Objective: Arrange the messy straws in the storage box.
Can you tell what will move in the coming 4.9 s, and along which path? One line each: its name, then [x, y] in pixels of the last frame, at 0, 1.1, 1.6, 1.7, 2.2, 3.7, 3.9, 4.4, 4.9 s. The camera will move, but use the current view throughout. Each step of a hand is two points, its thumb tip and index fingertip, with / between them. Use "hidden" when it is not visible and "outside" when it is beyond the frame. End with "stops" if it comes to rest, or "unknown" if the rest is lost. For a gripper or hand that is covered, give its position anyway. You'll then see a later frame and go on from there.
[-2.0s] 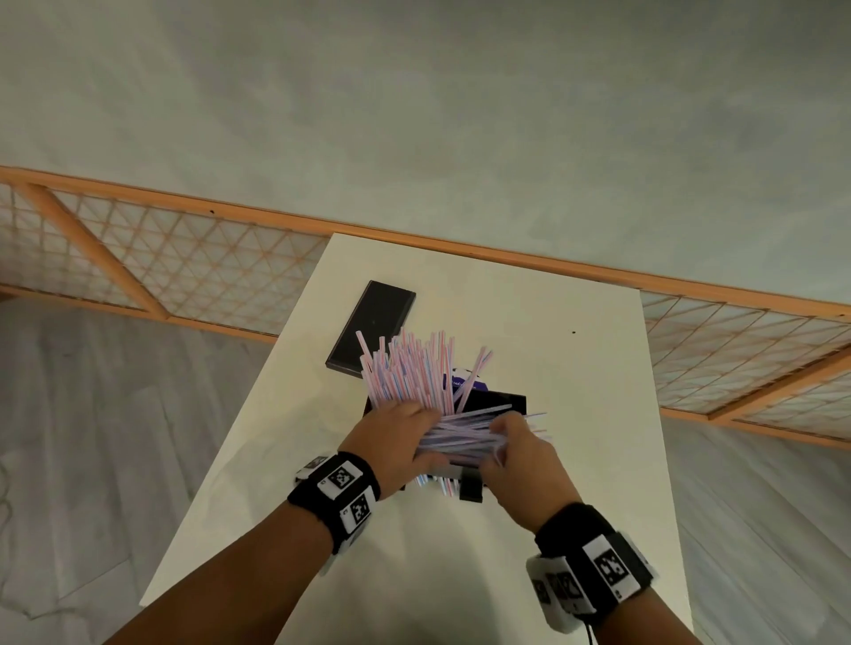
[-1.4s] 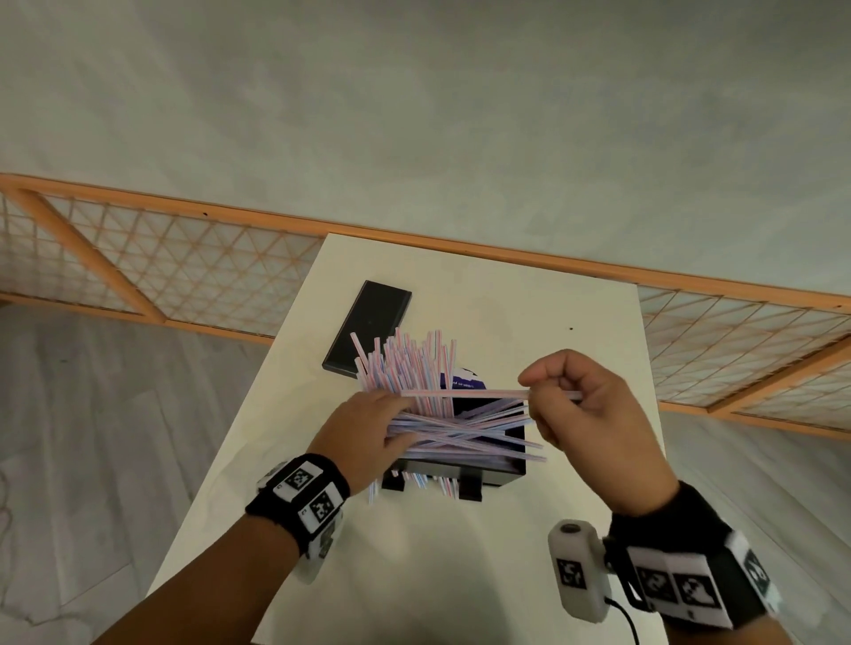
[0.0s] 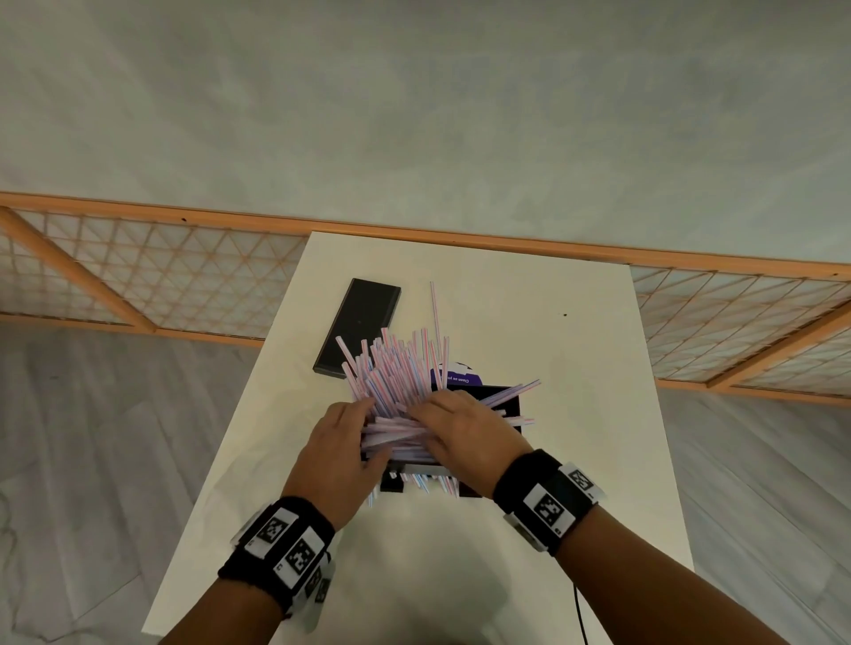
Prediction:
pile of pink and blue striped straws: [403, 434] [443, 438] [454, 432] [455, 434] [440, 441] [435, 459] [413, 458] [403, 456] [399, 461]
single pink striped straw: [435, 317] [435, 317] [435, 317] [435, 317] [435, 317] [417, 409] [407, 433] hidden hidden
left hand: [386, 446]/[375, 403] [404, 448]/[394, 412] [438, 457]/[428, 400] [446, 456]/[436, 399] [417, 479]/[438, 446] [413, 464]/[412, 466] [390, 457]/[380, 436] [379, 455]/[367, 414] [380, 472]/[384, 446]
right hand: [430, 438]/[412, 412] [494, 465]/[495, 449] [499, 431]/[483, 416] [492, 431]/[476, 413] [505, 337]/[495, 336] [471, 443]/[468, 438] [465, 462]/[462, 440] [456, 481]/[445, 453] [381, 501]/[418, 466]

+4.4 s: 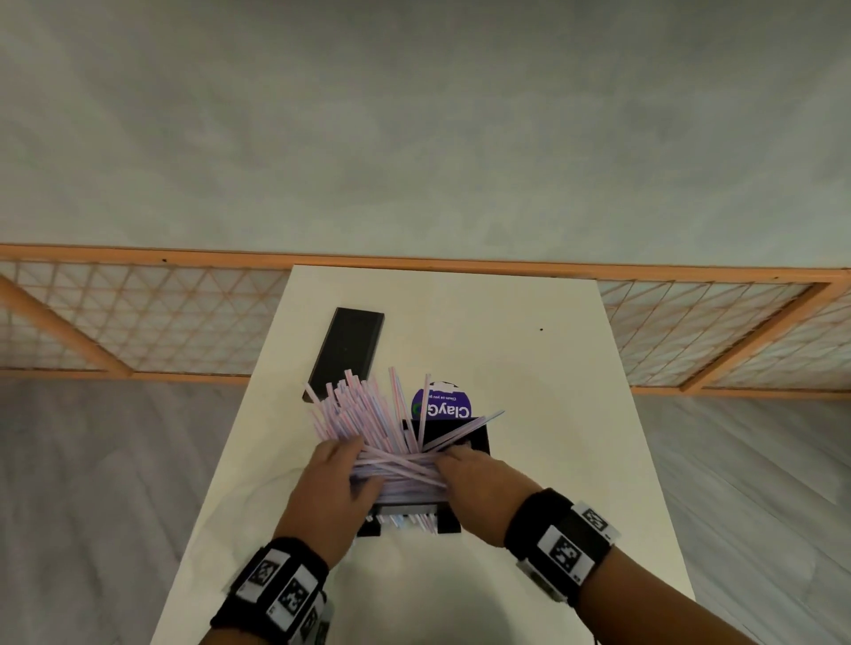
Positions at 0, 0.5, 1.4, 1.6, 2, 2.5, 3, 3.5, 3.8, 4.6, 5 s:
pile of pink and blue striped straws: [399, 473] [395, 479] [391, 464] [400, 476] [398, 478] [429, 479] [431, 478] [429, 485] [425, 484] [403, 485] [399, 486]
single blue striped straw: [463, 431] [463, 431] [463, 431] [463, 431] [463, 431] [460, 434] [449, 443] [456, 430] [504, 413] hidden hidden
left hand: [376, 474]/[362, 435] [378, 491]/[380, 467] [370, 476]/[357, 446] [376, 484]/[364, 460] [348, 508]/[362, 463] [381, 497]/[383, 478] [383, 492]/[386, 482] [381, 495]/[384, 487] [377, 496]/[377, 480] [389, 516]/[401, 498] [390, 509]/[401, 504]
right hand: [452, 494]/[440, 468] [381, 519]/[414, 483] [405, 490]/[410, 449] [415, 462]/[414, 430] [429, 479]/[431, 482] [478, 404]/[491, 415] [459, 428]/[461, 414] [483, 423]/[487, 428] [545, 415]/[538, 412] [401, 451]/[408, 418] [383, 444]/[399, 434]

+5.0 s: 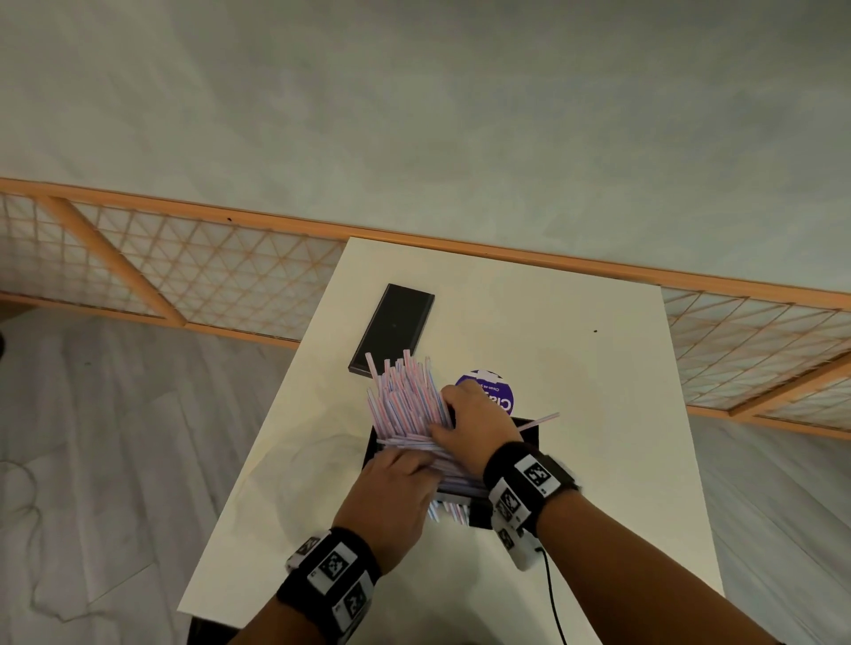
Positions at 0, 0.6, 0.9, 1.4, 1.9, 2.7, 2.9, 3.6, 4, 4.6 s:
pile of pink and blue striped straws: [441, 467] [461, 467] [465, 467] [454, 472] [453, 470] [451, 467] [431, 458] [456, 476] [450, 478] [505, 479]
small bunch of striped straws: [432, 406] [543, 397] [577, 372] [496, 432] [465, 435] [444, 450] [435, 440] hidden hidden hidden
handful of striped straws: hidden hidden hidden hidden hidden hidden hidden [443, 398] [454, 403] [552, 388]
left hand: [431, 488]/[441, 485] [433, 481]/[441, 477] [444, 481]/[434, 448] [456, 503]/[392, 405] [437, 474]/[435, 435] [410, 439]/[386, 395] [435, 448]/[394, 386] [440, 470]/[441, 462] [436, 466]/[443, 459] [437, 465]/[444, 450]
right hand: [429, 424]/[446, 416] [546, 375]/[555, 384] [599, 357]/[589, 359] [517, 423]/[519, 425] [451, 435]/[448, 435] [489, 435]/[483, 427] [452, 447]/[444, 431] [438, 429]/[449, 416] [442, 427]/[443, 414] [538, 384]/[530, 388]

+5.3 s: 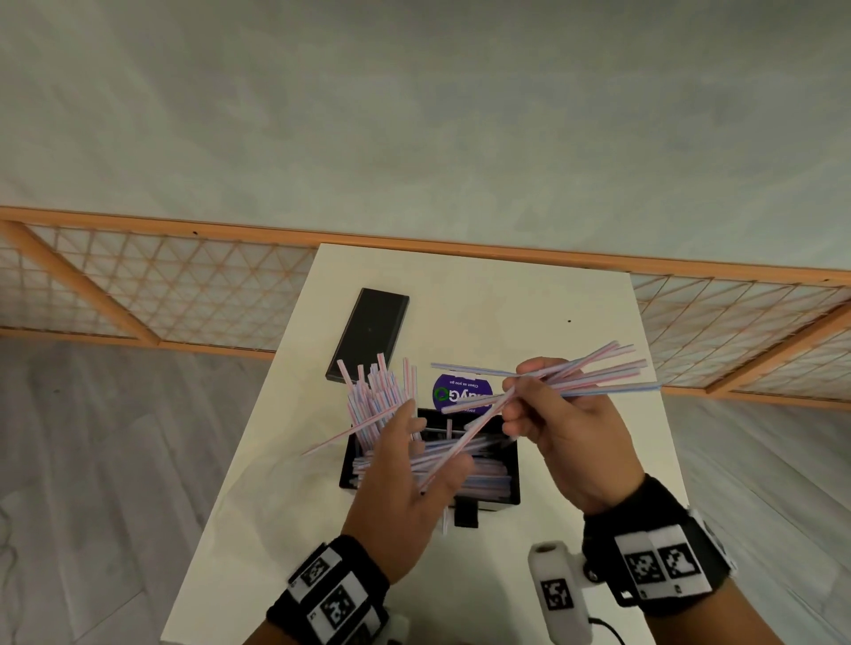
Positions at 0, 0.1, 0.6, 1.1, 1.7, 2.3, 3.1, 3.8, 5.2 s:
pile of pink and blue striped straws: [472, 476] [472, 476] [472, 476] [472, 476] [472, 476] [472, 476] [472, 476] [412, 464] [426, 472]
handful of striped straws: [539, 386] [533, 389] [497, 404] [517, 390] [439, 455] [433, 442] [433, 451] [423, 447] hidden
left hand: [461, 461]/[416, 401] [445, 431]/[418, 402] [396, 375]/[442, 419] [427, 376]/[485, 438] [393, 422]/[380, 452] [372, 418]/[374, 439] [357, 429]/[368, 444] [348, 432]/[346, 421] [415, 482]/[419, 458]
right hand: [523, 379]/[518, 374] [515, 382]/[509, 378] [478, 383]/[473, 418] [492, 364]/[482, 382] [493, 431]/[501, 440] [511, 434]/[505, 423] [502, 436]/[493, 441] [442, 474]/[424, 462] [422, 510]/[438, 455]

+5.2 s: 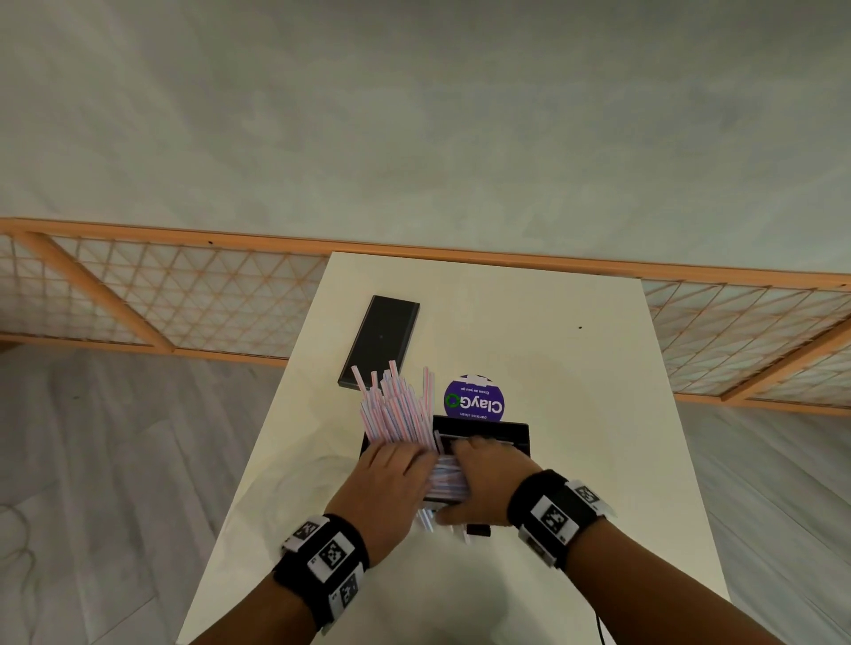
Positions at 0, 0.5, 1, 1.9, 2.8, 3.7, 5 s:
thick handful of striped straws: hidden [414, 404] [413, 409] [533, 361] [475, 375] [502, 353] [416, 447]
left hand: [428, 487]/[432, 463] [400, 477]/[410, 447] [406, 484]/[418, 457] [429, 447]/[422, 410] [413, 391]/[442, 402] [441, 426]/[447, 418] [340, 414]/[354, 426]
right hand: [436, 516]/[451, 461] [439, 517]/[442, 461] [410, 433]/[429, 452] [522, 354]/[505, 361] [469, 350]/[489, 329] [477, 314]/[489, 341] [428, 458]/[430, 438]

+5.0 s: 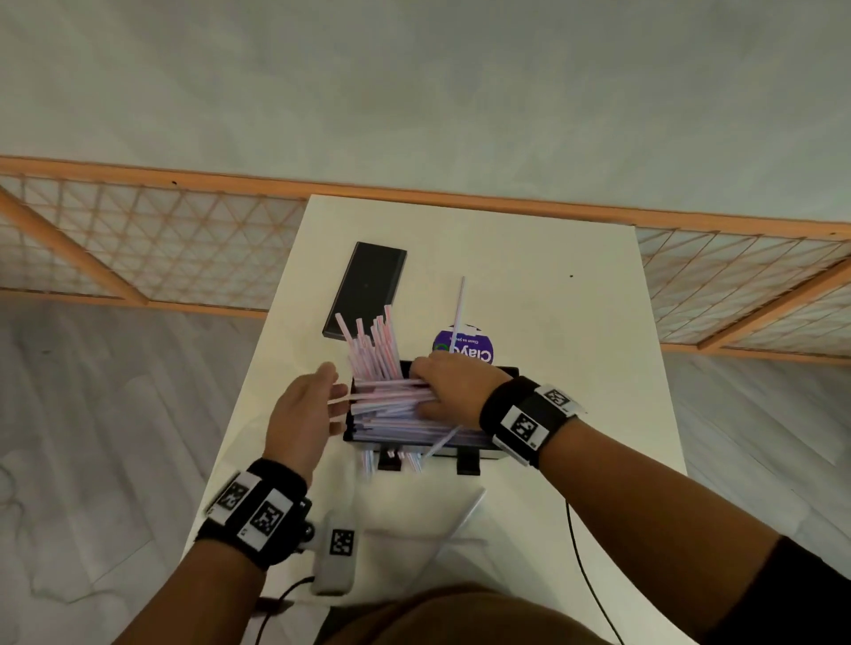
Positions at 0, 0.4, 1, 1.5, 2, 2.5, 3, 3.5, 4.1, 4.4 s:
thick handful of striped straws: [406, 395] [429, 394] [429, 394] hidden hidden hidden hidden hidden hidden hidden
pair of striped straws: [445, 532] [445, 532] [423, 548] [459, 381] [419, 395] hidden hidden hidden hidden hidden
single pale striped straw: hidden hidden [413, 602] [432, 578] [452, 554] [473, 529] [461, 401] hidden hidden hidden
single lilac striped straw: [459, 313] [459, 313] [459, 313] [459, 313] [459, 313] [459, 313] [456, 309] [505, 328] hidden hidden
left hand: [326, 363]/[341, 375] [346, 385]/[352, 389] [347, 390]/[351, 395] [428, 560]/[419, 558] [455, 590]/[444, 586] [440, 524]/[443, 522] [434, 404]/[426, 410] [425, 391]/[420, 375] [389, 346]/[374, 340] [399, 355]/[392, 350]
right hand: [418, 406]/[419, 386] [429, 534]/[421, 503] [462, 539]/[456, 530] [465, 402]/[467, 404] [449, 410]/[451, 394] [512, 335]/[514, 325] [480, 345]/[450, 318] [473, 350]/[470, 340] [429, 370]/[431, 377] [415, 369]/[422, 370]

